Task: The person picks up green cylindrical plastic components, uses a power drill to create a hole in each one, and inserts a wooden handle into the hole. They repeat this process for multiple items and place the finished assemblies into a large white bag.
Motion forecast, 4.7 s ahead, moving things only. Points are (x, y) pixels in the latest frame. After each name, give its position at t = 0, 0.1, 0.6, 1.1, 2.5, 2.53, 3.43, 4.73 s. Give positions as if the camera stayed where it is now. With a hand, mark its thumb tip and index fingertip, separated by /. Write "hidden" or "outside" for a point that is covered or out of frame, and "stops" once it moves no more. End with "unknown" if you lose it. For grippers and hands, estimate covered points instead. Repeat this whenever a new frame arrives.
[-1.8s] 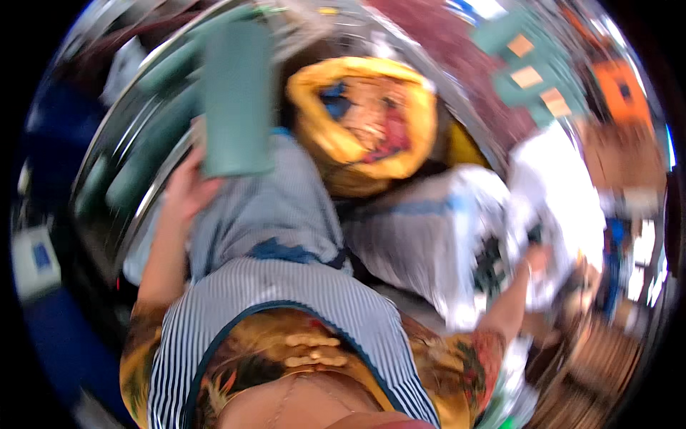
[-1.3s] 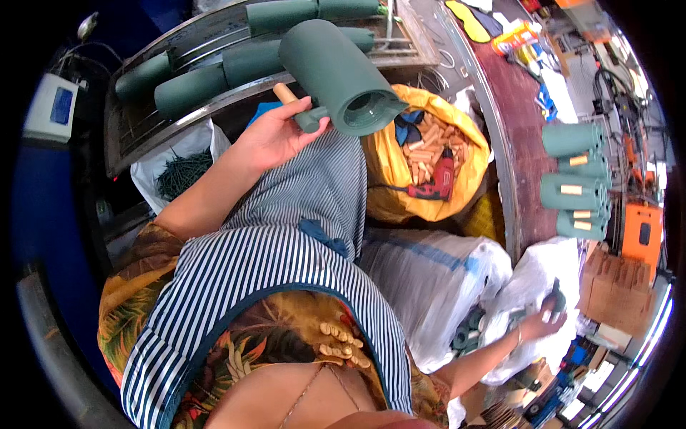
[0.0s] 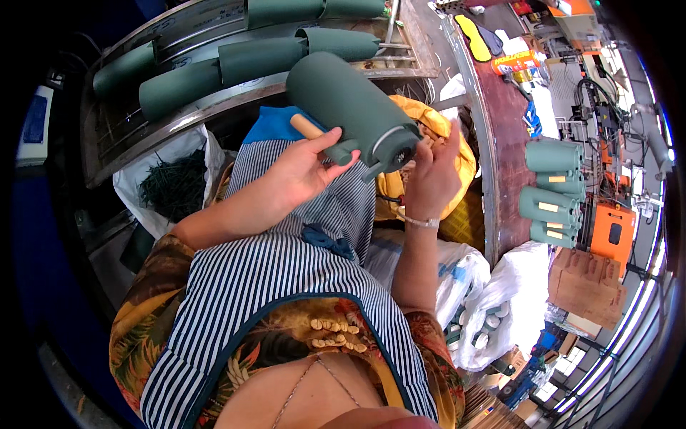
green plastic jug body: (348, 107) (340, 101) (365, 91) (344, 140) (335, 158) (338, 160) (360, 187) (328, 153)
green plastic base ring: hidden hidden hidden hidden hidden hidden (444, 221) (412, 174)
left hand: (335, 128)/(344, 133) (329, 124)/(338, 126) (340, 136)/(344, 135) (300, 97)/(302, 79) (288, 128)/(289, 115) (291, 129)/(292, 115) (342, 99)/(336, 107) (292, 93)/(300, 88)
right hand: (408, 140)/(448, 130) (387, 163)/(418, 130) (383, 155)/(386, 157) (482, 347)/(483, 349) (367, 206)/(380, 188) (370, 205)/(383, 189) (426, 268)/(432, 236) (452, 177)/(442, 147)

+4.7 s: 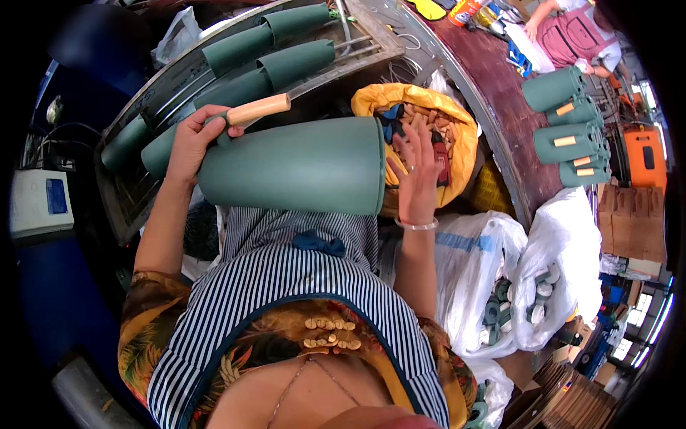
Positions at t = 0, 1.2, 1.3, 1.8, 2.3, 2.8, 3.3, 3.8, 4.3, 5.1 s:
green plastic jug body: (292, 165) (514, 95) (537, 127) (552, 143) (564, 158) (574, 172) stops
green plastic jug body: (125, 143) (125, 143) (125, 143) (125, 143) (125, 143) (125, 143) (125, 143) (125, 143) (120, 141) (165, 145)
left hand: (226, 120)/(235, 111) (315, 124)/(319, 105) (297, 153)/(296, 136) (271, 137)/(264, 134) (221, 133)/(218, 135) (258, 215)/(249, 198) (299, 172)/(288, 147) (230, 127)/(227, 117) (147, 132)/(146, 133) (149, 155)/(144, 138)
right hand: (422, 157)/(411, 126) (512, 130)/(504, 123) (539, 133)/(531, 129) (534, 108)/(537, 113) (361, 139)/(368, 139) (317, 181)/(303, 166) (329, 139)/(328, 124) (333, 131)/(341, 128) (372, 140)/(367, 146) (370, 149)/(371, 147)

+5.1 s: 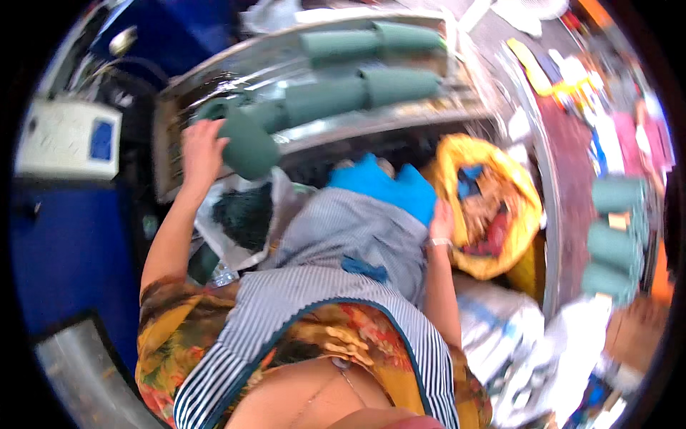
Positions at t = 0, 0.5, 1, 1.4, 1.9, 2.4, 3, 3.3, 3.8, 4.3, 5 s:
green plastic jug body: (242, 139) (248, 152) (232, 152) (272, 146) (214, 172) (334, 199) (396, 194) (391, 207) (378, 223) (375, 221) (366, 228)
blue and gray cloth: (469, 179) (466, 178) (489, 141) (285, 143) (337, 57) (362, 95) (478, 172) (478, 181) stops
red power drill: (494, 233) (494, 233) (494, 233) (494, 233) (494, 233) (494, 233) (494, 233) (495, 238) (484, 247) (496, 268) (432, 244)
left hand: (218, 136)/(218, 116) (227, 141)/(215, 115) (237, 115)/(228, 106) (248, 170)/(239, 147) (293, 176)/(274, 163) (314, 177)/(317, 160) (329, 147)/(339, 140) (336, 173)/(346, 146) (316, 158)/(332, 161) (313, 150)/(323, 155) (321, 165)/(331, 167)
right hand: (439, 202)/(440, 199) (462, 183)/(473, 194) (510, 146)/(503, 140) (254, 175)/(251, 156) (350, 76)/(346, 60) (425, 121)/(397, 103) (512, 189)/(503, 182) (491, 250)/(482, 245) (487, 261)/(479, 255) (492, 289)/(483, 272) (463, 268)/(436, 260)

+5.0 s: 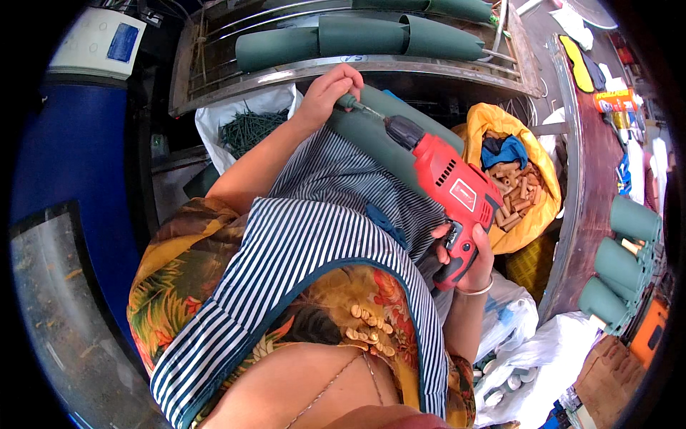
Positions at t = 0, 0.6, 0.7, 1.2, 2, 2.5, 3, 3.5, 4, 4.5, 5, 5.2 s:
green plastic jug body: (388, 139) (386, 139) (390, 140) (399, 136) (398, 132) (399, 131) (399, 127) (378, 173) (357, 168) (274, 166) (248, 151) (262, 158)
red power drill: (452, 188) (453, 189) (454, 189) (458, 189) (451, 179) (445, 172) (475, 206) (504, 229) hidden hidden hidden hidden
green plastic jug body: (202, 182) (202, 182) (202, 182) (202, 182) (202, 182) (202, 182) (202, 182) (202, 182) (202, 182) (202, 182) (218, 181) (224, 172)
left hand: (348, 80)/(359, 86) (350, 82)/(361, 88) (351, 83)/(363, 88) (352, 88)/(364, 94) (351, 85)/(365, 93) (353, 85)/(367, 90) (349, 73)/(363, 77) (368, 112)/(364, 110) (364, 107)/(363, 110) (351, 109)/(352, 106) (201, 184)/(196, 198) (212, 190)/(210, 199)
right hand: (481, 224)/(452, 209) (482, 226)/(452, 213) (483, 227)/(453, 214) (486, 227)/(457, 221) (480, 218)/(453, 209) (474, 214)/(447, 206) (493, 254)/(471, 233) (508, 235)/(506, 223) (486, 160)/(492, 151) (398, 123)/(393, 107) (402, 128)/(387, 111) (408, 134)/(400, 119)

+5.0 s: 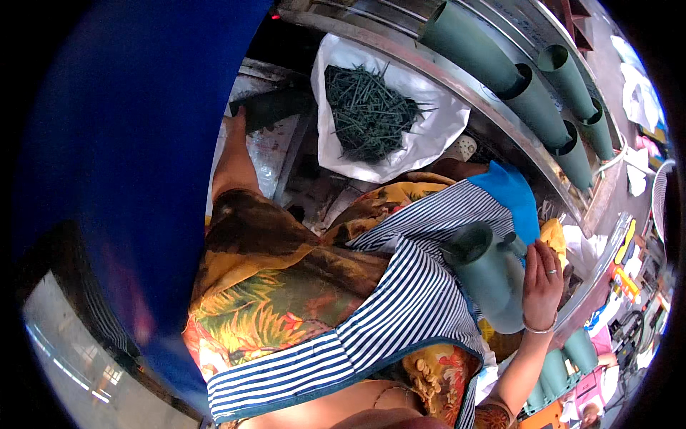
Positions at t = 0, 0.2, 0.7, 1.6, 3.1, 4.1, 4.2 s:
green plastic jug body: (488, 276) (488, 285) (483, 281) (483, 281) (495, 247) (543, 294) (543, 296)
green plastic jug body: (271, 107) (283, 102) (262, 127) (435, 137) (502, 20) (521, 32) (521, 32)
left hand: (251, 102)/(235, 113) (261, 115)/(251, 121) (225, 150)/(233, 141) (355, 98)/(371, 96) outside (524, 230)/(526, 209) (524, 232)/(526, 211)
right hand: (531, 267)/(534, 249) (529, 270)/(533, 256) (538, 233)/(537, 227) (453, 202)/(478, 161) (510, 269)/(529, 258) (499, 292)/(504, 293) (500, 290)/(505, 291)

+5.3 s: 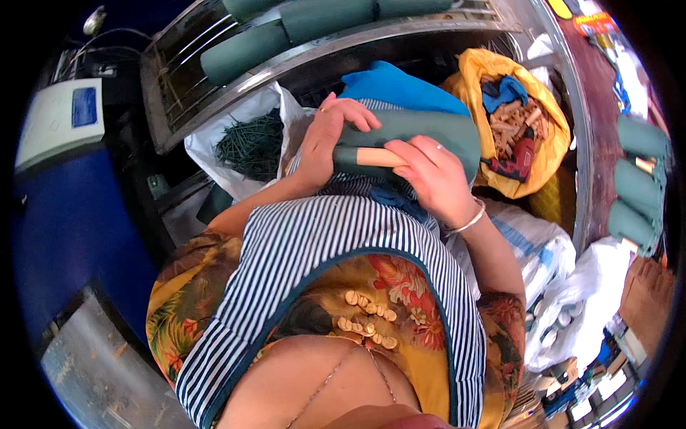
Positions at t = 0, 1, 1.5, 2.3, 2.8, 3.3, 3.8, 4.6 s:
green plastic jug body: (407, 145) (415, 141) (441, 74) (522, 113) (508, 85) (497, 65) (546, 92) (435, 107)
wooden handle: (381, 158) (382, 108) (380, 63) (464, 108) (451, 90) (442, 81) (460, 1) (414, 67)
green and white jug lid: hidden hidden (567, 306) (551, 168) (548, 142) (549, 125) hidden hidden
left hand: (336, 114)/(360, 131) (372, 115)/(378, 95) (373, 70)/(386, 76) (488, 113)/(495, 125) (478, 97)/(488, 109) (468, 86)/(477, 93) (454, 31)/(460, 17) (376, 68)/(384, 50)
right hand: (400, 171)/(392, 145) (505, 324)/(517, 322) (564, 297)/(567, 302) (540, 195)/(563, 157) (556, 164)/(546, 133) (517, 132)/(584, 115) (553, 272)/(567, 270) (497, 396)/(496, 401)

